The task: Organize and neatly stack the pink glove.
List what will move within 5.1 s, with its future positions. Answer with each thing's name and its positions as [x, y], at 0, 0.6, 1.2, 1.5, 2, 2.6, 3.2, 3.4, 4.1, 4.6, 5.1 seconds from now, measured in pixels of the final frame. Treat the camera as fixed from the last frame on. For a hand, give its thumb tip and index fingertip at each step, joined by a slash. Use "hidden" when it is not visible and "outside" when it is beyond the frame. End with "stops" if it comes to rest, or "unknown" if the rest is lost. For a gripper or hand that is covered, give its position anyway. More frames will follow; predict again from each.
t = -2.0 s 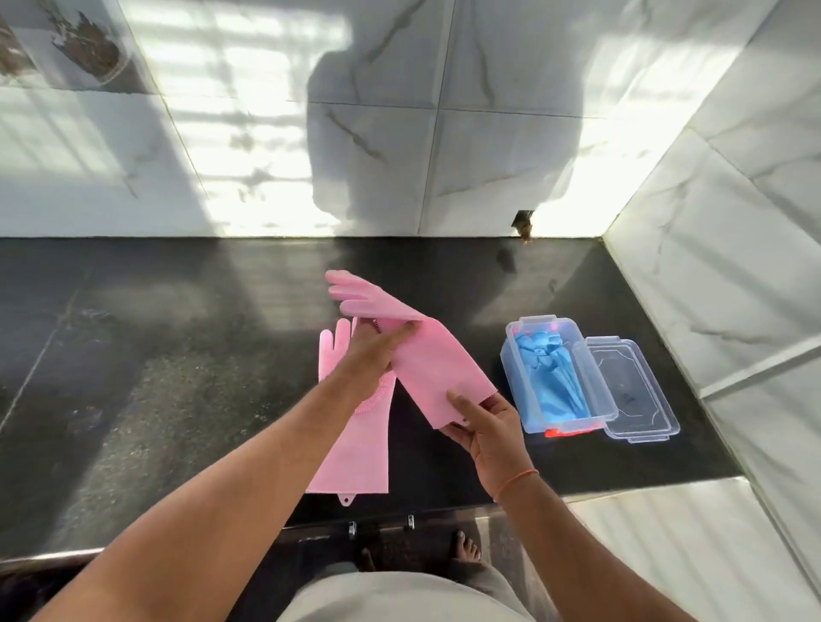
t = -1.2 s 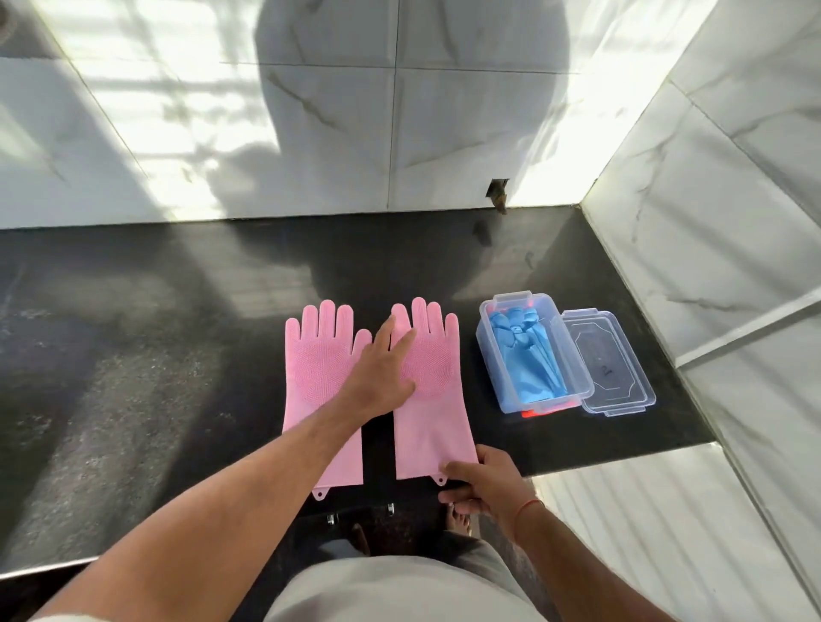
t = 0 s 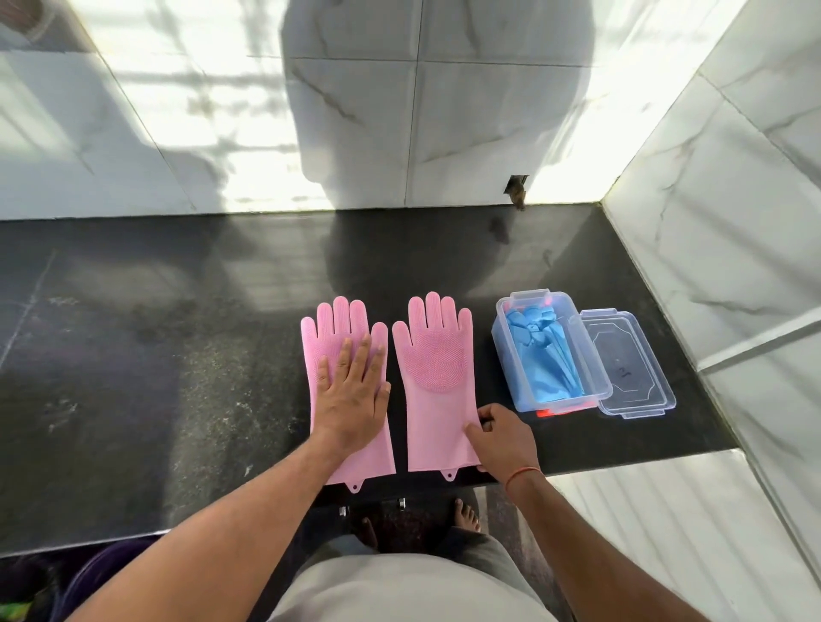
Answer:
pink rubber glove: [436, 385] [443, 398] [442, 391] [421, 365] [350, 378] [341, 383] [339, 391] [340, 393] stops
left hand: [382, 381]/[374, 341] [455, 355]/[449, 326] [464, 330]/[455, 321] [409, 296]/[414, 309] [311, 327]/[320, 321] [297, 325]/[298, 341] [302, 340]/[293, 338] [310, 375]/[290, 370] [321, 460]/[305, 447] [309, 493]/[327, 453] [323, 467]/[324, 452]
right hand: [468, 422]/[473, 419] [460, 435]/[477, 436] [465, 441]/[473, 447] [433, 435]/[440, 435] [341, 448]/[324, 438] [328, 457]/[314, 444] [307, 479]/[303, 464] [358, 439]/[358, 426] [385, 458]/[389, 437] [386, 461]/[379, 436] [403, 452]/[379, 430]

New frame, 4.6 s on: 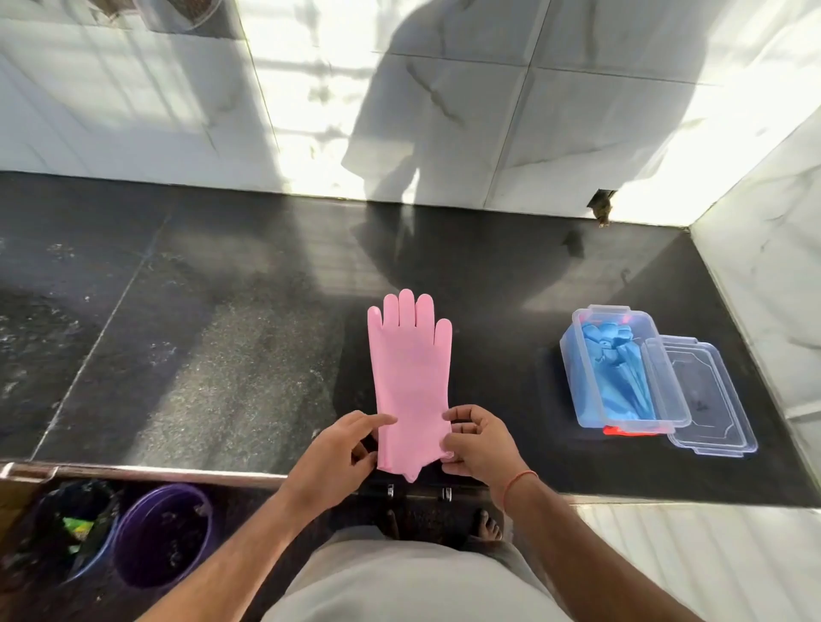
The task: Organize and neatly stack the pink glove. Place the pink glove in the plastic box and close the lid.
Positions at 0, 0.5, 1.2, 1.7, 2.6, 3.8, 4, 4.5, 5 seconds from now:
pink rubber glove: [410, 382] [412, 381] [412, 376] [414, 372] [439, 358] [645, 362] [641, 363] [637, 376] [614, 370]
pink rubber glove: hidden hidden [413, 399] [415, 395] [445, 384] [660, 385] [655, 386] [644, 388] [615, 382]
left hand: [368, 466]/[393, 430] [384, 443]/[389, 429] [387, 380]/[376, 390] [397, 371]/[352, 354] [437, 362]/[423, 344] [626, 358]/[601, 319] [628, 355]/[589, 315] [604, 346]/[651, 352] [598, 361]/[640, 349]
right hand: [445, 449]/[441, 424] [463, 443]/[442, 418] [446, 382]/[457, 393] [443, 374]/[465, 363] [457, 379]/[461, 361] [664, 378]/[672, 363] [658, 381]/[672, 355] [642, 394]/[651, 361] [615, 396]/[617, 351]

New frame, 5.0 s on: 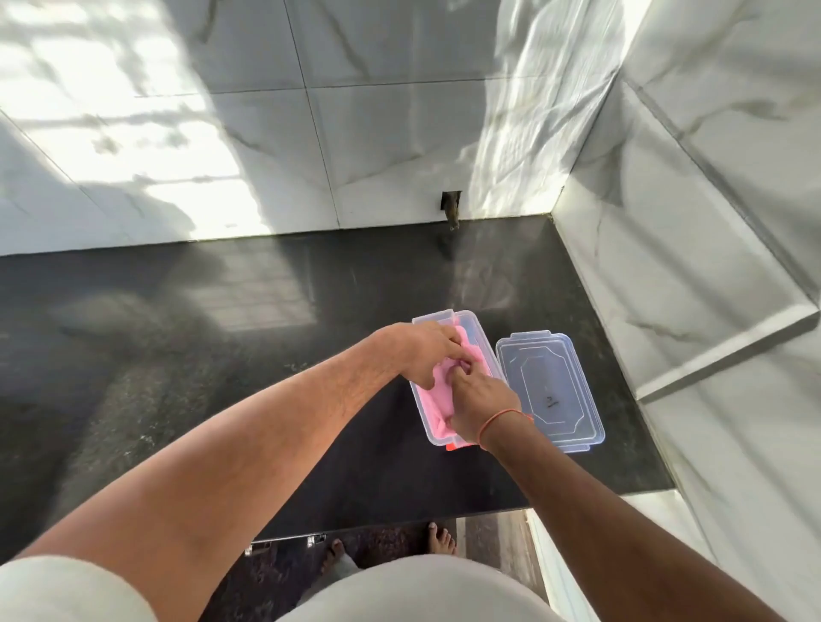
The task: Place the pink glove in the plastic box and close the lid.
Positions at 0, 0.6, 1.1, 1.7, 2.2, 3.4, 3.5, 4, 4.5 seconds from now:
pink rubber glove: [441, 385] [371, 369] [358, 374] [345, 378] stops
pink rubber glove: [439, 399] [374, 378] [364, 384] [358, 378] stops
clear plastic box with red latches: [458, 380] [373, 371] [352, 375] [345, 381] stops
clear plastic lid: [549, 391] [549, 391] [549, 391] [546, 389] [543, 398] [351, 333] [352, 345] [361, 361] [355, 373]
left hand: [426, 377]/[475, 355] [366, 388]/[360, 339] [344, 378]/[337, 355] [490, 359]/[521, 337] [508, 341]/[507, 346] [282, 325]/[269, 310] [287, 342]/[280, 326] [297, 360]/[290, 351] [287, 375]/[277, 361]
right hand: [449, 410]/[455, 361] [383, 377]/[379, 373] [383, 367]/[373, 361] [540, 421]/[564, 401] [572, 450]/[603, 443] [415, 343]/[409, 343] [402, 348]/[413, 345] [405, 353]/[411, 359] [400, 364]/[406, 366]

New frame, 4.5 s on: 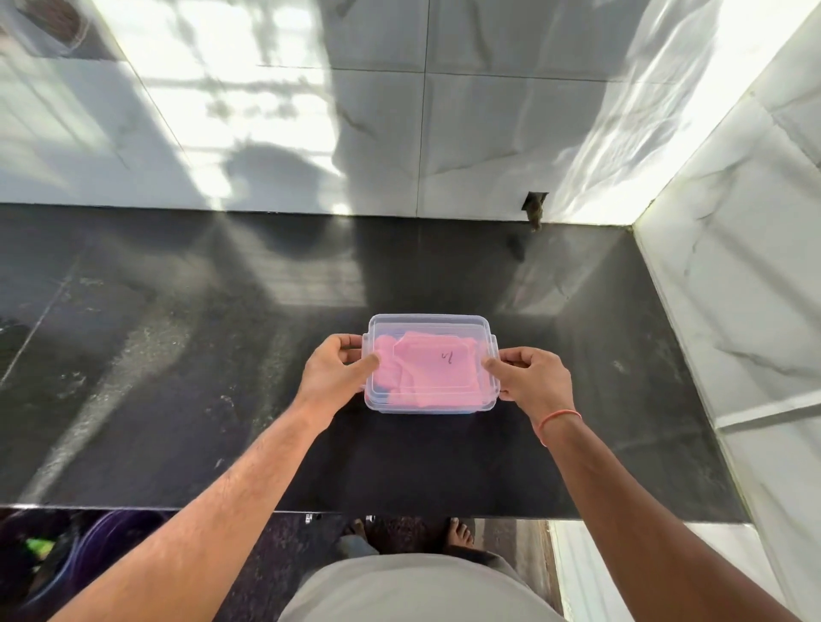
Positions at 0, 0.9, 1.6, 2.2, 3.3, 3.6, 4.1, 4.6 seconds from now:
clear plastic lid: [430, 363] [428, 368] [427, 374] [425, 376] [424, 375] [423, 375] [422, 374] [417, 334]
left hand: [374, 357]/[364, 342] [375, 362]/[367, 361] [371, 378]/[357, 366] [370, 363]/[361, 365] [371, 360]/[347, 341] [367, 361]/[347, 339] [397, 377]/[394, 327] [390, 338]/[391, 307]
right hand: [486, 361]/[491, 364] [480, 377]/[491, 369] [482, 387]/[493, 375] [482, 377]/[491, 378] [484, 368]/[473, 377] [488, 369]/[490, 355] [441, 378]/[447, 334] [435, 337]/[438, 304]

